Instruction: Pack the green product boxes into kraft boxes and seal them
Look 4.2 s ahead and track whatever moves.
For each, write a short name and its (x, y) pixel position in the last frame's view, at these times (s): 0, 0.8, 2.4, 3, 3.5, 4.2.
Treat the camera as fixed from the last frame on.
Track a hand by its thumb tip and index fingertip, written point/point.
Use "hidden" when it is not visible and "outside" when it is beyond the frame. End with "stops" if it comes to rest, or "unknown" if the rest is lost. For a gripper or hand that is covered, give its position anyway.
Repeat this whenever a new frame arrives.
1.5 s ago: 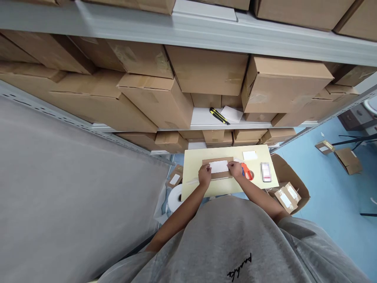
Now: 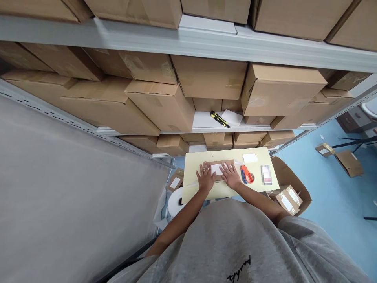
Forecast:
small kraft box with white label: (219, 171) (219, 171) (307, 182) (272, 178) (269, 182) (317, 186)
left hand: (214, 172)/(211, 164) (212, 170)/(206, 169) (303, 174)/(299, 166) (270, 175)/(266, 170) (266, 180)/(264, 179) (303, 183)/(308, 188)
right hand: (223, 175)/(220, 166) (226, 168)/(231, 166) (314, 189)/(321, 190) (273, 182)/(280, 184) (266, 185)/(268, 186) (314, 190)/(311, 188)

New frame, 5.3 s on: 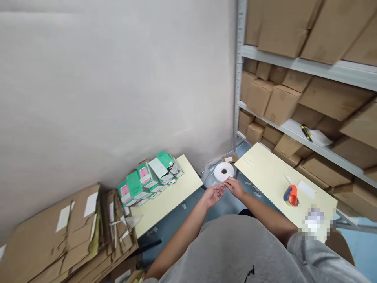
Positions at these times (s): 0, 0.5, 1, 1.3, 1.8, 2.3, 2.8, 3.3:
left hand: (221, 188)/(223, 182) (198, 180)/(198, 174) (163, 194)/(163, 188) (140, 203)/(142, 195) (126, 202)/(130, 198) (130, 198)/(132, 191) (130, 196)/(124, 191) (136, 194)/(124, 196)
right hand: (223, 183)/(222, 186) (198, 175)/(198, 178) (163, 190)/(167, 191) (146, 196)/(148, 197) (131, 198)/(133, 200) (133, 196)/(137, 195) (129, 190)/(132, 193) (138, 177)/(137, 179)

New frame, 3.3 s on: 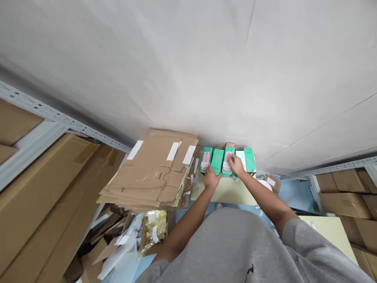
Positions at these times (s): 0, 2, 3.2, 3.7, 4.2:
green product box: (217, 161) (332, 236) (340, 250) (343, 251) (341, 248)
left hand: (221, 172)/(212, 164) (333, 243)/(327, 230) (343, 256)/(343, 242) (352, 246)/(353, 241) (346, 250)/(349, 248)
right hand: (230, 158)/(228, 159) (339, 263)/(337, 260) (355, 262)/(350, 261) (349, 256)/(355, 253) (334, 250)/(350, 248)

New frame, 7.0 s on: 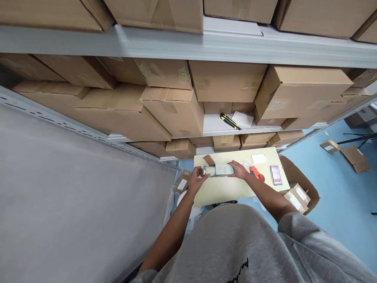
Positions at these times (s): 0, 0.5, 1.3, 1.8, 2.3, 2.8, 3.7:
white cylindrical bottle: (209, 171) (203, 171) (219, 175) (220, 171) stops
left hand: (210, 173)/(203, 170) (190, 164)/(189, 162) (213, 162)/(214, 163) (216, 165)/(215, 166) (217, 165)/(217, 164) (221, 172)/(218, 163) (225, 173)/(219, 166)
right hand: (228, 177)/(226, 167) (225, 175)/(230, 173) (220, 166)/(218, 169) (221, 164)/(220, 162) (221, 165)/(220, 159) (220, 164)/(222, 165) (220, 165)/(223, 163)

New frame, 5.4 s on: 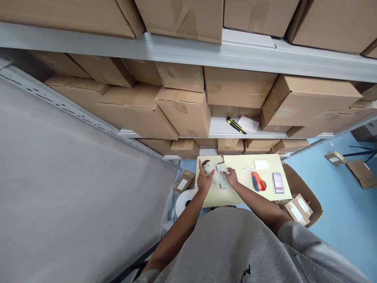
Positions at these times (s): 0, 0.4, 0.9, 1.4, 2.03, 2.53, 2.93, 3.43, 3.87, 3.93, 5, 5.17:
white cylindrical bottle: (212, 172) (208, 170) (207, 157) (213, 161) (217, 164) (219, 167) (221, 170) (223, 173) hidden hidden hidden hidden
left hand: (214, 169)/(203, 161) (207, 164)/(203, 158) (205, 152)/(197, 146) (207, 155)/(206, 150) (216, 159)/(213, 151) unknown
right hand: (221, 171)/(224, 168) (217, 182)/(224, 167) (221, 182)/(223, 169) (225, 182)/(225, 170) stops

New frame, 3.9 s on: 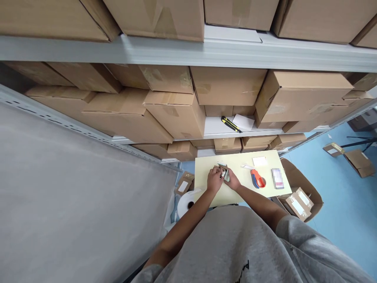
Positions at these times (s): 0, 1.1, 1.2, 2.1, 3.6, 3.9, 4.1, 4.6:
left hand: (221, 177)/(224, 169) (220, 174)/(222, 171) (220, 175)/(223, 172) (222, 174)/(225, 171) (225, 182)/(221, 177) (221, 181)/(221, 178) (217, 180)/(219, 181) (209, 185)/(217, 185)

